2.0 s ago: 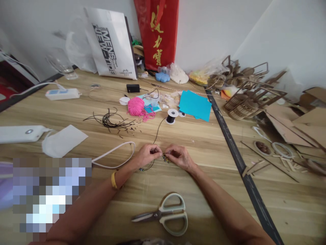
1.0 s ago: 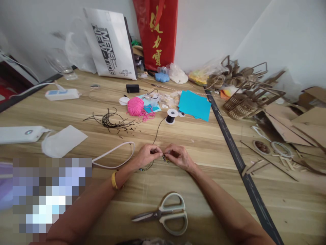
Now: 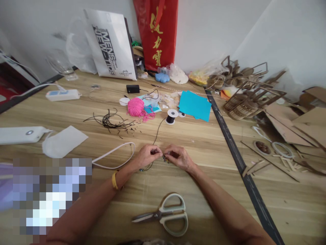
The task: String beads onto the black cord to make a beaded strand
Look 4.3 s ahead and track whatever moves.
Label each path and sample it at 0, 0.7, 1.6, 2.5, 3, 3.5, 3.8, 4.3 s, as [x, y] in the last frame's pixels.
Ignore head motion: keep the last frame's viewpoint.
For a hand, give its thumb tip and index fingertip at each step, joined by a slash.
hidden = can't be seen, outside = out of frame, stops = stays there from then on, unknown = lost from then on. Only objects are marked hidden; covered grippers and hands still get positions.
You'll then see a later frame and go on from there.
left hand: [162, 155]/[161, 157] [162, 155]/[161, 157] [162, 155]/[161, 156] [164, 158]/[163, 154] [164, 159]/[163, 154] [162, 158]/[164, 148] [161, 158]/[163, 149] [164, 156]/[162, 157]

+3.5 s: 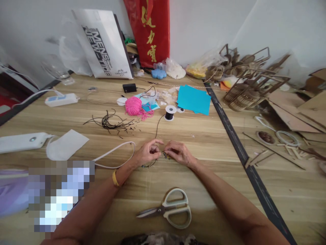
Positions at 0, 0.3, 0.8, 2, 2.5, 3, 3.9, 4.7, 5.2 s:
left hand: [162, 155]/[164, 145] [162, 155]/[163, 146] [165, 153]/[163, 154] stops

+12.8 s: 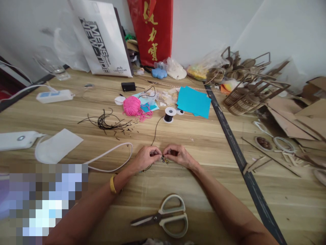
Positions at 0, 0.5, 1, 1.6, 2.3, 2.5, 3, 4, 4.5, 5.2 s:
black cord with beads: [151, 165] [154, 165] [154, 166] [156, 165] [149, 148] [149, 148] [153, 164] [158, 161] stops
left hand: [160, 157]/[161, 158] [162, 158]/[162, 156] [162, 157]/[162, 157] [161, 157]/[162, 158] [162, 165]/[160, 163] [159, 163]/[160, 164] [162, 158]/[161, 157] [153, 158]/[161, 151] [156, 152]/[159, 149] [157, 151]/[158, 151]

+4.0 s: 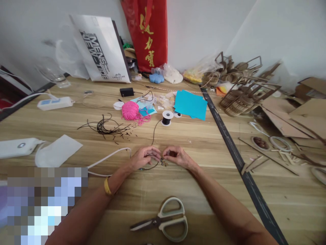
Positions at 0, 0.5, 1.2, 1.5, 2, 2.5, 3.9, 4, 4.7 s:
left hand: [152, 161]/[159, 154] [155, 155]/[157, 152] [156, 154]/[156, 154] [157, 153]/[157, 151] [156, 157]/[155, 153] [158, 157]/[156, 154] [159, 161]/[157, 159] stops

